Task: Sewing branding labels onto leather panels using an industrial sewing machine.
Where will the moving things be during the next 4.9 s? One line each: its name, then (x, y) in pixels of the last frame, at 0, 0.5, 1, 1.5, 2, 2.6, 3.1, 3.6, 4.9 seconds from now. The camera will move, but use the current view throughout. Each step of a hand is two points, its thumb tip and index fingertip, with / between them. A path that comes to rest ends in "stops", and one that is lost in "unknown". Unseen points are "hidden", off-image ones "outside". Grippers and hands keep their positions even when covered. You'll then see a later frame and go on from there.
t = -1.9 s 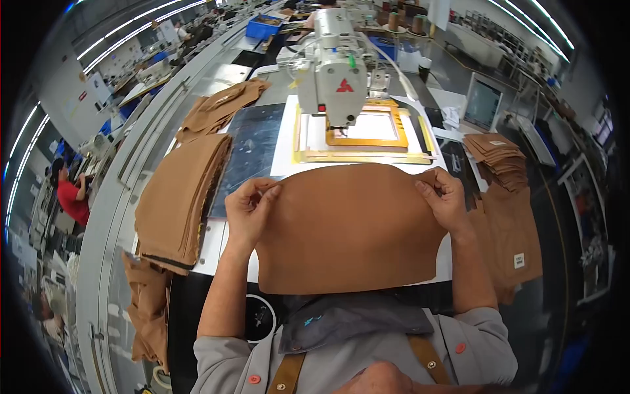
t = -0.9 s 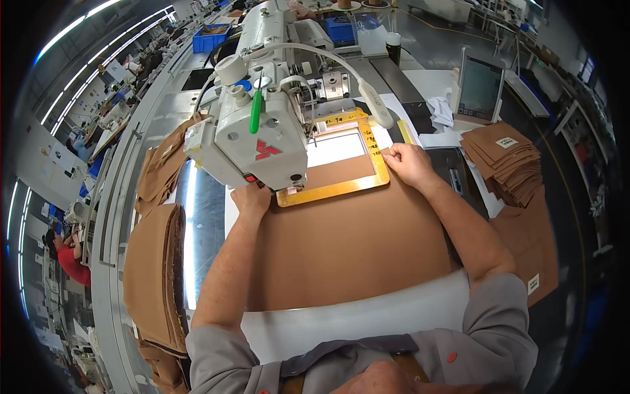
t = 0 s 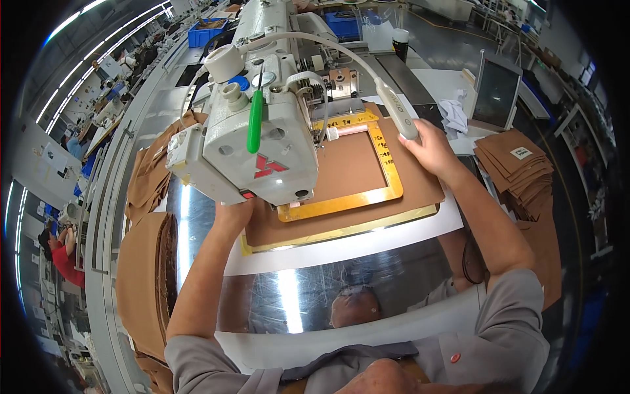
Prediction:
left hand: (258, 188)/(256, 178) (274, 210)/(264, 198) (279, 253)/(260, 218) (286, 258)/(265, 225) (276, 261)/(258, 232) (288, 258)/(262, 224) (280, 261)/(264, 227) (271, 257)/(257, 227) (271, 236)/(266, 239)
right hand: (402, 136)/(402, 124) (413, 187)/(423, 160) (418, 211)/(422, 180) (431, 218)/(432, 188) (428, 220)/(427, 192) (431, 220)/(427, 196) (429, 225)/(428, 203) (428, 224)/(430, 202) (427, 209)/(426, 193)

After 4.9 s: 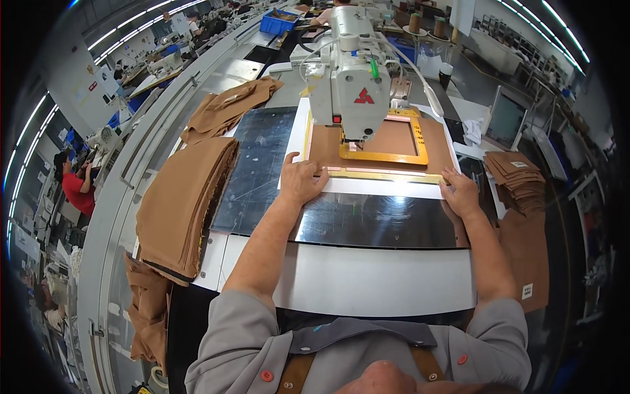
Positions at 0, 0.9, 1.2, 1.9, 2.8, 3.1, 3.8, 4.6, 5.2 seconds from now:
small brown piece with white brand label: (513, 166) (513, 166) (513, 166) (518, 163) (413, 183) (404, 192) (401, 192) (410, 199) (390, 139)
left hand: (324, 168)/(317, 172) (313, 167)/(310, 168) (306, 170)/(304, 170) (305, 169)/(304, 169) (387, 225)/(391, 195) (375, 230)/(381, 205) (357, 225)/(369, 215) (380, 201)/(390, 190) (357, 169)/(364, 161)
right hand: (443, 185)/(444, 174) (437, 182)/(439, 173) (447, 165)/(448, 168) (487, 160)/(490, 156) (400, 201)/(405, 192) (384, 208)/(386, 185) (379, 187)/(386, 174) (400, 176)/(394, 191) (370, 126)/(370, 122)

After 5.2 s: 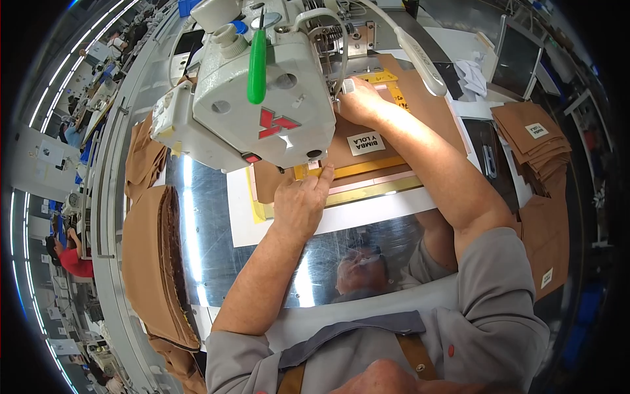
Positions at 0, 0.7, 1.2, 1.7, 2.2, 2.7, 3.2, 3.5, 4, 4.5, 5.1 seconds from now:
small brown piece with white brand label: (359, 130) (357, 129) (358, 129) (359, 128) (356, 126) (348, 127) (347, 127) (354, 129) (354, 132) (358, 128) (352, 139)
left hand: (323, 182)/(329, 167) (339, 187)/(320, 165) (334, 187)/(317, 165) (307, 193)/(301, 167) (299, 109)/(299, 104) (283, 112)/(280, 106) (277, 112)/(277, 104) (289, 132)/(291, 122) (287, 194)/(279, 174) (341, 194)/(314, 164) (356, 192)/(322, 162)
right hand: (326, 106)/(325, 100) (323, 105)/(322, 98) (311, 105)/(308, 103) (312, 105)/(304, 100) (314, 107)/(313, 102) (316, 106)/(308, 100) (316, 105)/(307, 99) (313, 127)/(312, 115) (312, 139)/(313, 114) (322, 150)/(319, 115) (335, 152)/(320, 122)

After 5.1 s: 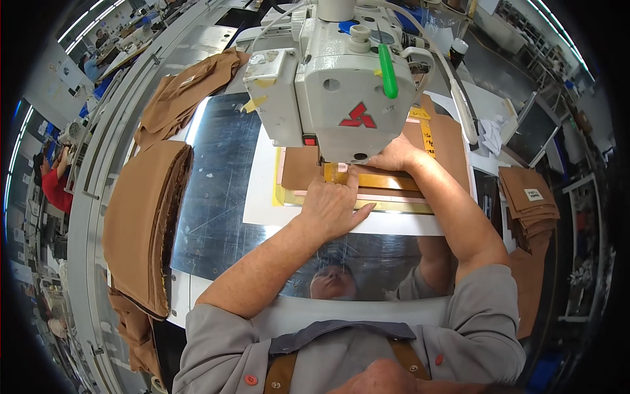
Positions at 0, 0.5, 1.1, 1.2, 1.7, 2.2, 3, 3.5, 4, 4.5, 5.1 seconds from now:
large brown leather panel: (379, 153) (379, 153) (379, 153) (379, 153) (379, 153) (379, 153) (376, 176) (377, 192) (376, 206) (377, 210) (376, 211)
small brown piece with white brand label: (386, 158) (382, 160) (385, 164) (387, 165) (384, 162) (380, 165) (386, 178) (388, 192) (387, 207) stops
left hand: (371, 205)/(347, 169) (375, 207)/(357, 170) (375, 206)/(357, 170) (374, 205)/(356, 170) (368, 202)/(353, 168) (370, 207)/(356, 173) (366, 242)/(354, 199) (365, 262)/(359, 215) (359, 282)/(356, 233) (342, 271)/(343, 232) (355, 225)/(350, 187)
right hand: (358, 165)/(352, 134) (358, 163)/(357, 141) (359, 162)/(361, 141) (359, 160)/(361, 139) (358, 161)/(354, 130) (358, 160)/(355, 137) (363, 161)/(360, 150) (364, 182)/(362, 164) (361, 203)/(359, 178) (360, 204)/(358, 177) (359, 209)/(356, 181)

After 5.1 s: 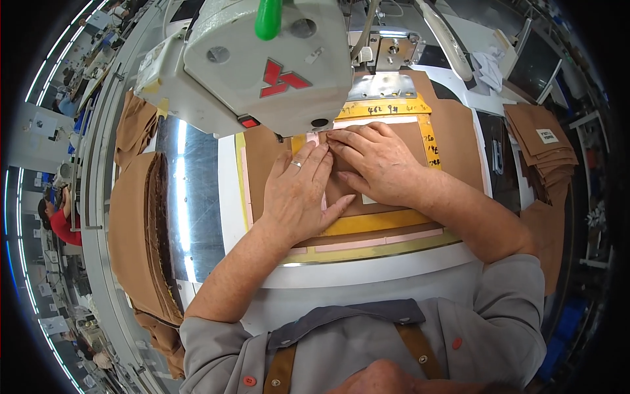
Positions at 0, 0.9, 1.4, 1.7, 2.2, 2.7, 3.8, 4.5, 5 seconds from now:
large brown leather panel: (362, 177) (370, 164) (364, 168) (361, 166) (353, 165) (353, 165) (344, 165) (334, 170) (309, 174)
small brown piece with white brand label: (374, 172) (373, 166) (372, 168) (372, 167) (364, 166) (359, 168) (347, 169) (337, 171) (309, 174)
left hand: (344, 196)/(328, 155) (340, 197)/(324, 146) (340, 193)/(323, 145) (336, 192)/(322, 147) (324, 186)/(315, 145) (317, 185)/(308, 147) (306, 175)/(294, 150) (363, 152)/(368, 130) (344, 158)/(346, 129)
right hand: (344, 176)/(335, 146) (387, 172)/(399, 132) (376, 172)/(375, 129) (375, 170)/(373, 130) (374, 168)/(372, 129) (392, 163)/(395, 130) (389, 170)/(388, 138) (380, 171)/(379, 143) (373, 208)/(373, 203)

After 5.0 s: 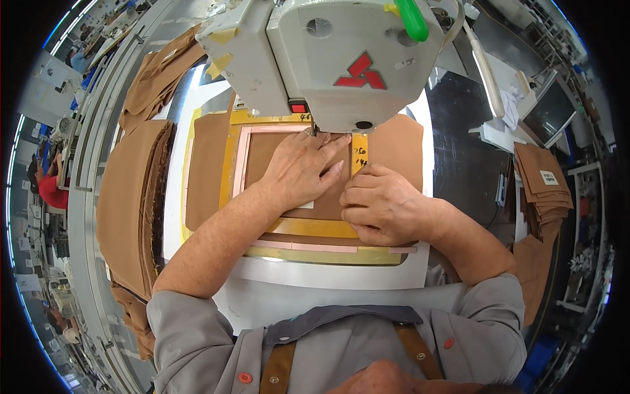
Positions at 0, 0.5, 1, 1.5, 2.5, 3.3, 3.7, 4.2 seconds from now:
large brown leather panel: (297, 177) (278, 178) (276, 172) (273, 155) (264, 124) (267, 117) (263, 116) (302, 128)
small brown piece with white brand label: (297, 177) (277, 177) (275, 172) (271, 157) (264, 128) (270, 120) (268, 120) (310, 131)
left hand: (336, 167)/(344, 138) (310, 197)/(327, 164) (313, 199)/(328, 161) (309, 195)/(321, 164) (308, 185)/(310, 148) (230, 171)/(221, 144) (228, 179)/(219, 150) (266, 190)/(258, 150)
right hand: (356, 223)/(358, 218) (334, 228)/(334, 221) (338, 226)/(338, 219) (332, 212)/(335, 201) (338, 172)/(331, 145) (342, 162)/(343, 133) (338, 166)/(337, 136) (373, 159)/(383, 139)

